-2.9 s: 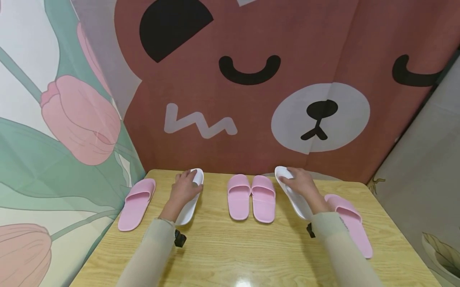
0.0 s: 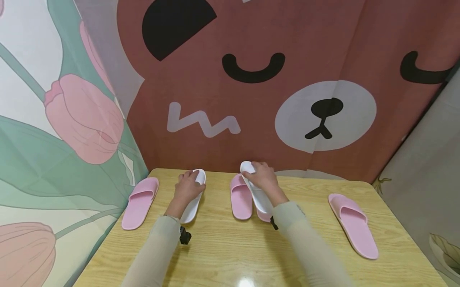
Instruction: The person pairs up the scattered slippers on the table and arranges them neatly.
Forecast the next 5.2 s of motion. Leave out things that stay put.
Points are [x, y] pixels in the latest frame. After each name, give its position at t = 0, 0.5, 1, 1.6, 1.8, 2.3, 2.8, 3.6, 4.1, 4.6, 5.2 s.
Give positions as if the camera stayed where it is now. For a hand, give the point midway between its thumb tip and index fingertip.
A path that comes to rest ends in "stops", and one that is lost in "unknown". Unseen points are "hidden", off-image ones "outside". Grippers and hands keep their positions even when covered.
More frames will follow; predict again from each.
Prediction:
white slipper: [257, 188] [247, 189] [240, 188] [233, 188] [231, 189] [227, 190] [222, 191] [215, 194] [215, 196] stops
right hand: [250, 167] [240, 167] [233, 168] [227, 167] [225, 168] [222, 169] [217, 171] [212, 174] [212, 177] [210, 179] [209, 182]

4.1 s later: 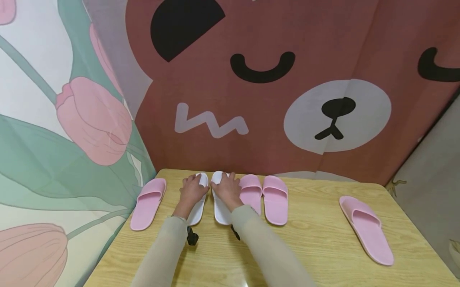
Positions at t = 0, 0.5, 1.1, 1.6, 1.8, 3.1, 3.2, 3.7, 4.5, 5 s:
right hand: [219, 178] [217, 180] [216, 183] [217, 185] [217, 185] [225, 179] [226, 178] [231, 176] [236, 175] [243, 175]

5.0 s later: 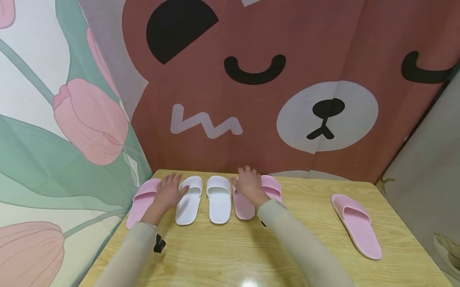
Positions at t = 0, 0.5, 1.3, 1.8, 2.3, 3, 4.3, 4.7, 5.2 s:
left hand: [186, 181] [180, 183] [171, 185] [169, 186] [165, 187] [162, 190] [158, 191] stops
right hand: [237, 174] [244, 175] [260, 176] [270, 178] [283, 178] [302, 183] [340, 196] [345, 199] [346, 202]

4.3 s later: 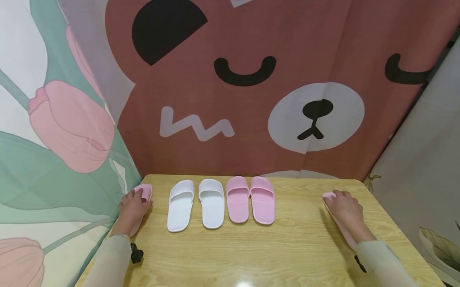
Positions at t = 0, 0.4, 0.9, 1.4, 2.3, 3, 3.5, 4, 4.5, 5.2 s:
pink slipper: [134, 210] [135, 210] [135, 209] [136, 210] [137, 210] [138, 209] [140, 209] [140, 209] [143, 208] [149, 208]

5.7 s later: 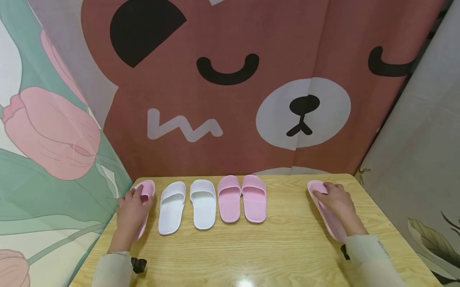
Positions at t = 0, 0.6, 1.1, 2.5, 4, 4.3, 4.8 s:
pink slipper: [139, 210] [147, 208] [155, 208] [168, 207] [183, 205] [188, 203] [196, 202]
pink slipper: [328, 210] [327, 209] [325, 209] [322, 207] [315, 202] stops
left hand: [147, 192] [155, 190] [162, 190] [176, 189] [193, 187] [197, 186] [206, 185]
right hand: [321, 187] [319, 187] [318, 186] [315, 185] [308, 181] stops

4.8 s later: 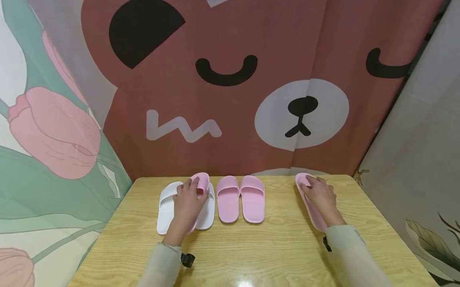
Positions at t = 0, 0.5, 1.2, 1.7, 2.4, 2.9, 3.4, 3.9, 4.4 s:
pink slipper: [195, 202] [202, 201] [210, 200] [216, 200] [227, 200] [234, 200] [240, 200] [251, 198] [261, 198]
left hand: [204, 185] [211, 184] [220, 184] [226, 184] [238, 183] [244, 184] [252, 183] [263, 181] [273, 182]

